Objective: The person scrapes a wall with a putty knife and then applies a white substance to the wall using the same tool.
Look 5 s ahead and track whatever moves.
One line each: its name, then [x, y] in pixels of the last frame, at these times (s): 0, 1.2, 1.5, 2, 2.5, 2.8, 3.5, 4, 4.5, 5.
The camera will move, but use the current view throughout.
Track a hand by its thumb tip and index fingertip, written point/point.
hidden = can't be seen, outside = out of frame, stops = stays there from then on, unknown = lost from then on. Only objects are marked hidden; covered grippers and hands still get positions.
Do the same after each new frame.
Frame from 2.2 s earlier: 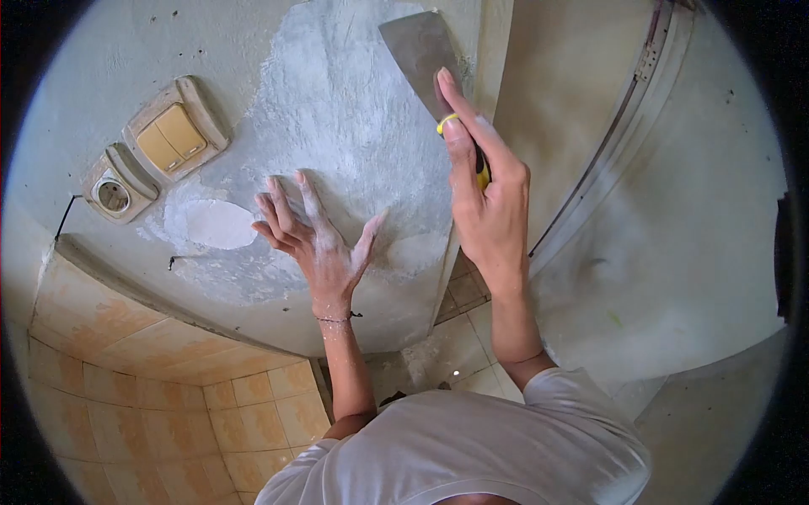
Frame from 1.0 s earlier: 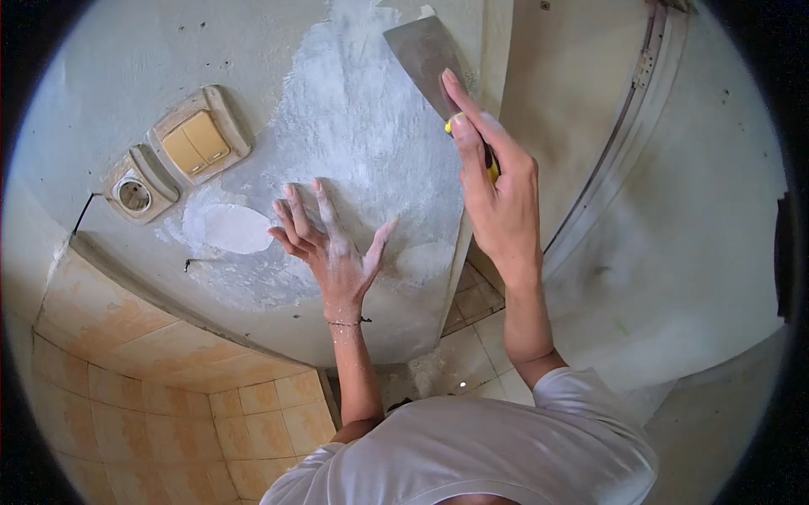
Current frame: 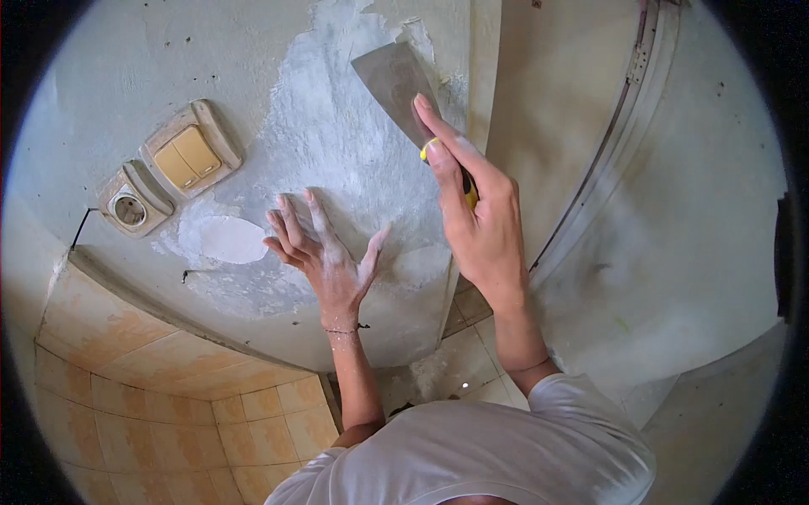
putty knife with black and yellow handle: [416, 125] [404, 112] [410, 107] [402, 117] [409, 95] [412, 90] [404, 61] [399, 104] [407, 115] [407, 80]
right hand: [436, 143]/[424, 106] [420, 131]/[413, 89] [424, 123]/[416, 86] [421, 135]/[410, 95] [430, 123]/[425, 81] [429, 115]/[424, 81] [426, 86]/[423, 56] [413, 127]/[411, 84] [419, 137]/[418, 101] [417, 111]/[424, 67]

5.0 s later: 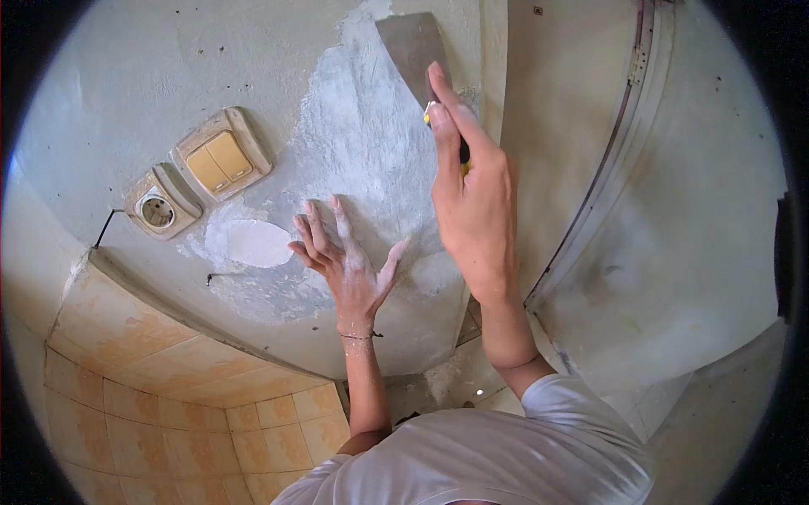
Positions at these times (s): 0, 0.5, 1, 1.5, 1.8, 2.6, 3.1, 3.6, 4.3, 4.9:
putty knife with black and yellow handle: [427, 92] [440, 97] [440, 114] [433, 91] [426, 101] [421, 89] [416, 105] [404, 77] [416, 106] [420, 103]
right hand: [437, 121]/[441, 81] [448, 122]/[449, 82] [447, 125]/[449, 95] [443, 119]/[442, 85] [438, 125]/[435, 93] [432, 113]/[430, 79] [431, 120]/[425, 86] [422, 102]/[416, 71] [435, 125]/[429, 85] [433, 114]/[427, 76]

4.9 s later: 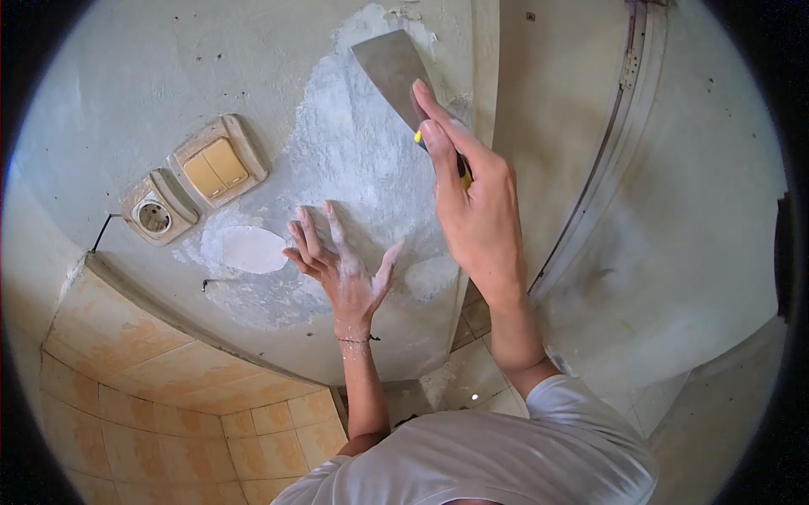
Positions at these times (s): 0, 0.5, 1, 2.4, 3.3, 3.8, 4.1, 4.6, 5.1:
putty knife with black and yellow handle: [412, 111] [402, 92] [396, 94] [450, 115] [460, 213] [459, 215] [464, 203] [471, 157] [469, 177]
right hand: [425, 122]/[420, 84] [419, 116]/[416, 76] [408, 117]/[405, 75] [461, 142]/[463, 104] [467, 227]/[451, 241] [464, 234]/[446, 252] [474, 215]/[455, 240] [481, 171]/[466, 210] [480, 188]/[470, 228]

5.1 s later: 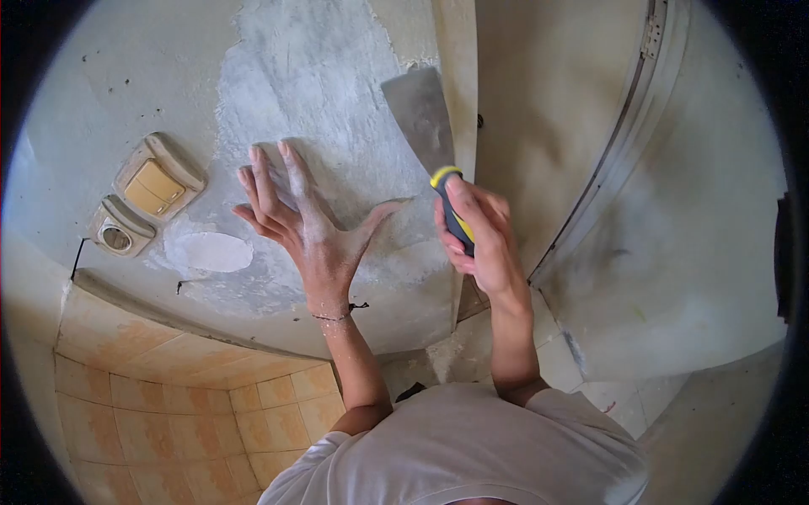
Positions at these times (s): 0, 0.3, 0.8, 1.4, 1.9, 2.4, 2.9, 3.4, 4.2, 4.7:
putty knife with black and yellow handle: [440, 162] [444, 155] [451, 167] [440, 156] [431, 156] [434, 160] [427, 151] [428, 141] [428, 153] [407, 159]
right hand: [453, 177]/[443, 224] [458, 169]/[451, 221] [459, 183]/[452, 229] [449, 168]/[439, 217] [444, 168]/[432, 218] [447, 170]/[442, 127] [421, 177]/[435, 120] [420, 170]/[431, 114] [428, 176]/[430, 126] [407, 185]/[409, 123]

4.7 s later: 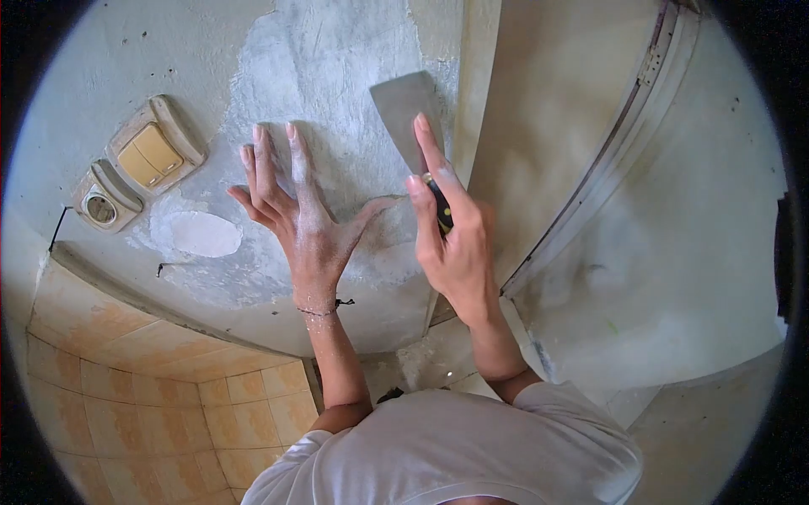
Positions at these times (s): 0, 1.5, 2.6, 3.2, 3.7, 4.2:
putty knife with black and yellow handle: [420, 155] [421, 156] [428, 136] [427, 115] [429, 125] [425, 107]
right hand: [417, 181]/[427, 120] [425, 176]/[423, 122] [433, 162]/[432, 105] [436, 152]/[431, 109] [431, 144]/[428, 89] [434, 141]/[426, 92]

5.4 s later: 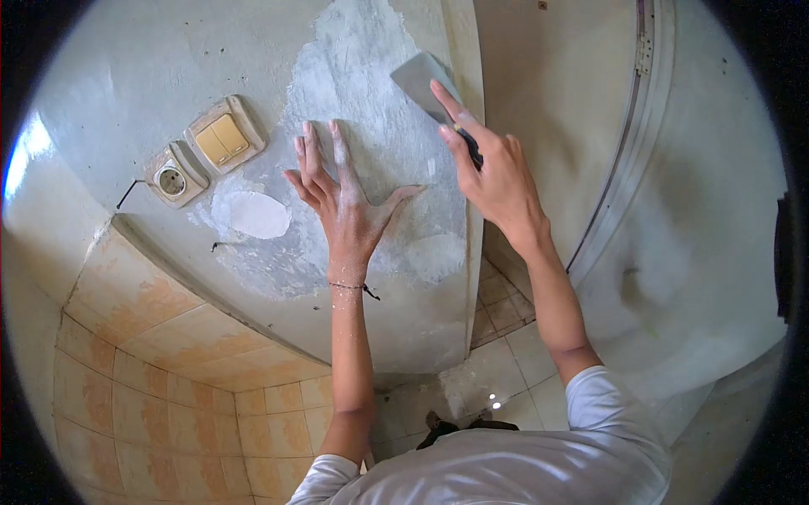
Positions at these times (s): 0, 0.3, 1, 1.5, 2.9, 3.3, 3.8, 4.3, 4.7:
putty knife with black and yellow handle: [444, 111] [440, 107] [449, 122] [436, 102] [443, 109] [442, 105] [435, 83] [437, 94] [429, 75]
right hand: [445, 124]/[438, 79] [441, 121]/[434, 76] [446, 136]/[440, 90] [446, 122]/[437, 93] [450, 127]/[439, 98] [445, 118]/[436, 77] [441, 104]/[433, 76] [441, 106]/[431, 74] [433, 90]/[425, 59]

